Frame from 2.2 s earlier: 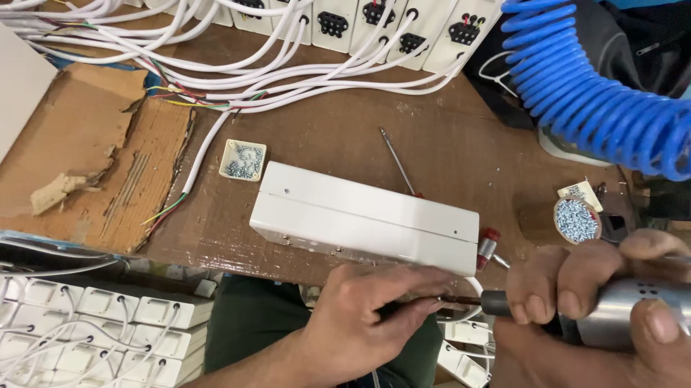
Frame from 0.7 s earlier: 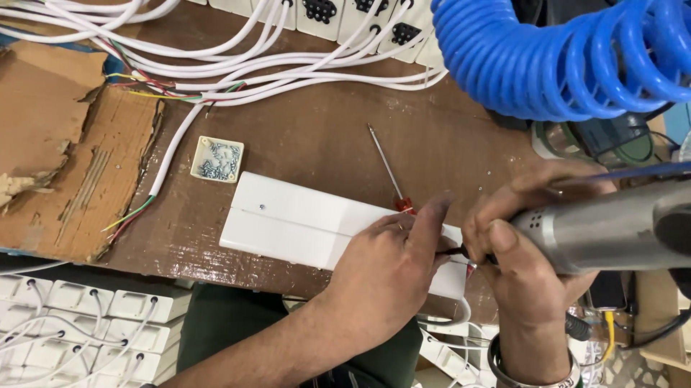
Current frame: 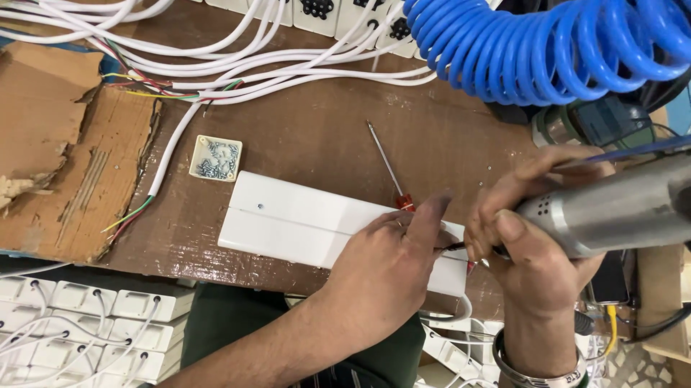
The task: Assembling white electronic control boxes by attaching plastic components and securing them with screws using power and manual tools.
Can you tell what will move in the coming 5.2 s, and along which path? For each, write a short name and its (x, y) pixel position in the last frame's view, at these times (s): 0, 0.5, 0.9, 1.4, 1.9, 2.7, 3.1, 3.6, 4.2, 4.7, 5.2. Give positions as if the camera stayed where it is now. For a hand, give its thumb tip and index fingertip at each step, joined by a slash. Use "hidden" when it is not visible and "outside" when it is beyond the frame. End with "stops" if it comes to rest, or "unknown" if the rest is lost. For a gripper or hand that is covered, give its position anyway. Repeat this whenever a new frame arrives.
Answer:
white control box: (337, 231) (336, 228) (333, 228) (334, 227) (335, 227) (337, 225) (337, 224) (337, 222) (337, 227) (359, 262) (359, 321)
silver pneumatic screwdriver: (599, 216) (595, 210) (587, 209) (583, 206) (586, 207) (580, 208) (581, 210) (581, 212) (615, 210) (662, 208) (490, 205)
blue coiled air hose: (518, 59) (513, 41) (505, 39) (497, 43) (500, 45) (499, 52) (497, 53) (500, 57) (545, 68) (578, 101) (457, 105)
small silver screw: hidden (444, 248) (441, 248) (442, 247) (442, 247) (443, 247) (443, 246) (442, 242) (446, 252) (462, 287) (457, 385)
left hand: (431, 253)/(441, 196) (453, 317)/(422, 234) (447, 312)/(421, 236) (449, 312)/(422, 239) (450, 311)/(423, 236) (453, 312)/(422, 237) (450, 311)/(424, 234) (452, 308)/(425, 232) (450, 314)/(432, 229) (355, 311)/(337, 220) (288, 361)/(300, 292)
right hand: (503, 215)/(534, 171) (490, 215)/(520, 175) (500, 217)/(533, 173) (490, 215)/(525, 170) (496, 212)/(529, 182) (493, 212)/(528, 179) (493, 220)/(527, 183) (493, 220)/(534, 183) (489, 225)/(523, 193) (605, 203)/(605, 173) (481, 223)/(506, 189)

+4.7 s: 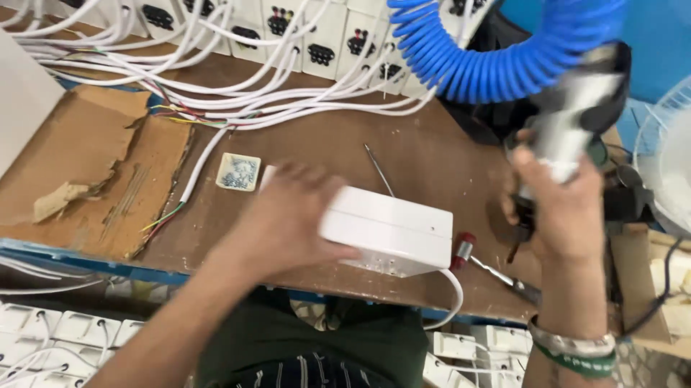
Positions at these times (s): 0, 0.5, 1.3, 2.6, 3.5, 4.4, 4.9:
white control box: (354, 224) (357, 269) (348, 240) (340, 230) (351, 216) (327, 224) (339, 221)
silver pneumatic screwdriver: (555, 151) (459, 196) (455, 205) stops
blue coiled air hose: (475, 73) (418, 110) (412, 121) stops
red-headed mallet: (499, 275) (499, 275) (499, 275) (496, 284) hidden (188, 149) (310, 58)
small silver screw: (433, 228) (433, 293) hidden hidden hidden hidden hidden
left hand: (353, 258)/(336, 186) (301, 298)/(311, 233) (288, 267)/(263, 210) (401, 274)/(365, 200) (388, 253)/(350, 185) (369, 264)/(330, 196) (383, 263)/(343, 198)
right hand: (519, 152)/(522, 138) (454, 212)/(471, 181) (394, 287)/(404, 242) (498, 296)/(507, 301) unknown

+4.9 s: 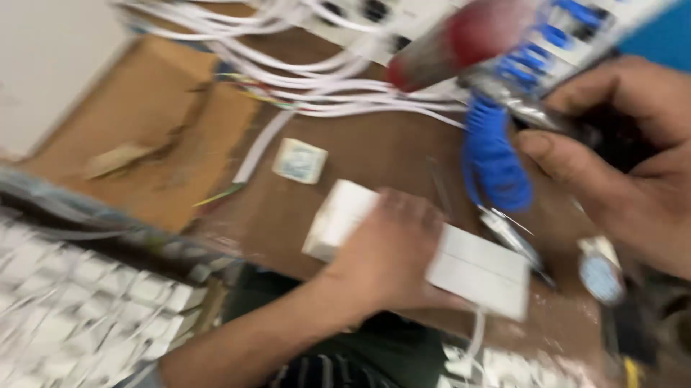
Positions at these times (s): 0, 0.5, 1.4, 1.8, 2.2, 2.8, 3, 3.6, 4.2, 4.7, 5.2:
white control box: (419, 250) (416, 256) (404, 257) (404, 257) (418, 253) (417, 246) stops
silver pneumatic screwdriver: (514, 241) (514, 241) (514, 241) (514, 241) (519, 234) (631, 238) (644, 281) (631, 293) (604, 291) (512, 267) (503, 257)
blue coiled air hose: (491, 140) (491, 140) (491, 140) (491, 140) (517, 148) (569, 145) (616, 166) (585, 121) (577, 114) (464, 95) (453, 95)
red-headed mallet: (524, 106) (588, 365) (547, 341) (560, 326) (555, 318) (555, 318) (555, 318) (555, 318) hidden hidden hidden
left hand: (465, 314)/(429, 227) (479, 316)/(452, 229) (476, 319)/(453, 226) (472, 313)/(450, 226) (471, 304)/(462, 233) (298, 171)/(298, 170) (308, 159)/(302, 166) (301, 161)/(302, 161) (277, 201)/(291, 215) (355, 300)/(369, 289) (354, 298)/(362, 283)
right hand: (523, 153)/(530, 129) (581, 377)/(595, 362) (534, 354)/(499, 361) (533, 318)/(541, 307) (518, 251)/(536, 224) (610, 242)/(585, 228) (656, 286)/(608, 254) (649, 309)/(587, 258) (652, 293)/(633, 260) (517, 261)/(516, 225) (502, 257)/(504, 221)

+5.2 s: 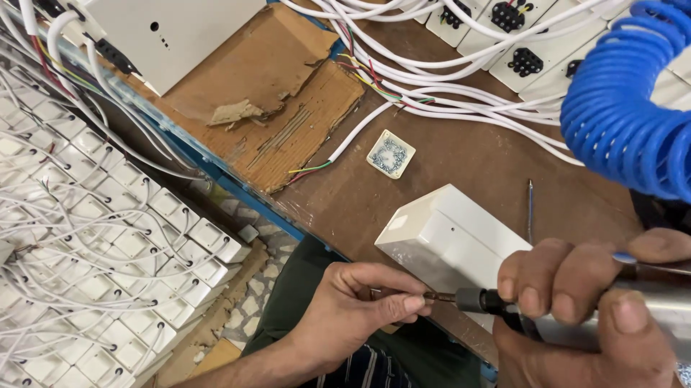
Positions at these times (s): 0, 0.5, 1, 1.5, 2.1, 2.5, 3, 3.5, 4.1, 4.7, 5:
white control box: (466, 250) (480, 268) (479, 259) (482, 265) (481, 261) (485, 260) (481, 259) (480, 257) (503, 269) (527, 285) (527, 285)
silver pneumatic screwdriver: (605, 310) (609, 268) (568, 206) (543, 179) (534, 177) (576, 204) (533, 200) (544, 200) (653, 309) outside outside
blue coiled air hose: (621, 124) (645, 96) (533, 50) (525, 36) (482, 16) (520, 23) (492, 38) (481, 22) (672, 148) outside outside
small silver screw: (424, 295) (457, 248) (454, 227) (454, 232) (451, 229) (456, 232) (454, 230) (457, 227) (448, 225) (439, 224) (439, 224)
left hand: (414, 300)/(422, 288) (448, 261)/(448, 250) (449, 227)/(449, 216) (448, 233)/(451, 219) (447, 229)/(449, 215) (448, 235)/(450, 221) (447, 234)/(450, 219) (447, 229)/(451, 214) (452, 239)/(454, 234) (484, 301)/(472, 315) (281, 286)/(291, 276)
right hand: (623, 310)/(629, 273) (638, 256)/(647, 200) (578, 241)/(586, 187) (538, 211)/(564, 164) (521, 200)/(532, 173) (590, 222)/(573, 192) (551, 223)/(552, 173) (539, 218)/(529, 200) outside/(670, 263) outside/(664, 280) outside/(681, 282)

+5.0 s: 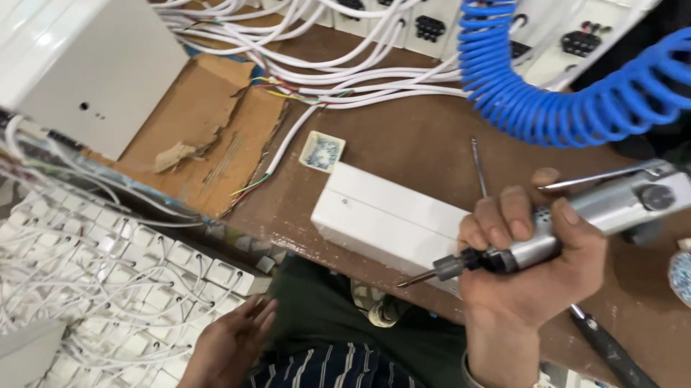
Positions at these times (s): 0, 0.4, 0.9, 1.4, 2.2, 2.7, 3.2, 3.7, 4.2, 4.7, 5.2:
white control box: (405, 228) (405, 228) (405, 228) (405, 228) (409, 218) (407, 213) (408, 212) (408, 212) (406, 212) (409, 213) (424, 233)
silver pneumatic screwdriver: (561, 228) (538, 267) (646, 386) (677, 386) (646, 302) (625, 292) (607, 275) (617, 282) (606, 270) (608, 272) outside
blue coiled air hose: (534, 110) (518, 112) (664, 184) (667, 164) (613, 119) (561, 116) (549, 76) (548, 91) (543, 73) (553, 92) (639, 81)
small silver screw: hidden hidden (447, 344) (479, 342) hidden hidden hidden hidden hidden hidden hidden
left hand: (254, 306)/(267, 295) (339, 307)/(359, 286) (434, 347)/(452, 339) (468, 348)/(478, 327) (508, 270)/(522, 207) (499, 271)/(516, 206) (498, 271)/(513, 204) (500, 271)/(513, 204) (497, 269)/(512, 203) (497, 271)/(516, 207) (519, 283)/(538, 232)
right hand: (574, 210)/(544, 184) (578, 246)/(543, 221) outside/(670, 324) outside (650, 304)/(624, 305) (652, 301)/(630, 306) (639, 285)/(634, 284) (652, 294)/(636, 277) (660, 283)/(647, 257) (625, 291)/(609, 303) outside

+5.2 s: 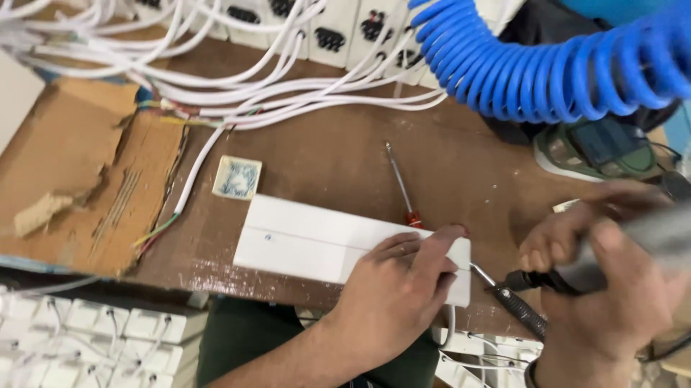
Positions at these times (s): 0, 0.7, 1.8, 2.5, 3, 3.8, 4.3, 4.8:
white control box: (352, 250) (365, 264) (320, 251) (321, 251) (323, 251) (323, 251) (327, 255) (332, 253)
silver pneumatic screwdriver: (615, 257) (491, 223) (461, 231) stops
blue coiled air hose: (518, 81) (465, 108) (420, 108) stops
red-handled screwdriver: (407, 199) (407, 199) (637, 326) (588, 247) (577, 249) (616, 242) (609, 262) hidden
left hand: (447, 279)/(457, 229) (460, 296)/(470, 261) (421, 291)/(433, 234) (419, 291)/(431, 234) (417, 290)/(431, 232) (433, 283)/(427, 260) (432, 283)/(441, 243) (440, 278)/(436, 254)
right hand: (588, 234)/(583, 216) (475, 228)/(503, 206) outside/(672, 209) outside/(668, 243) outside/(639, 259) outside/(642, 224) outside unknown

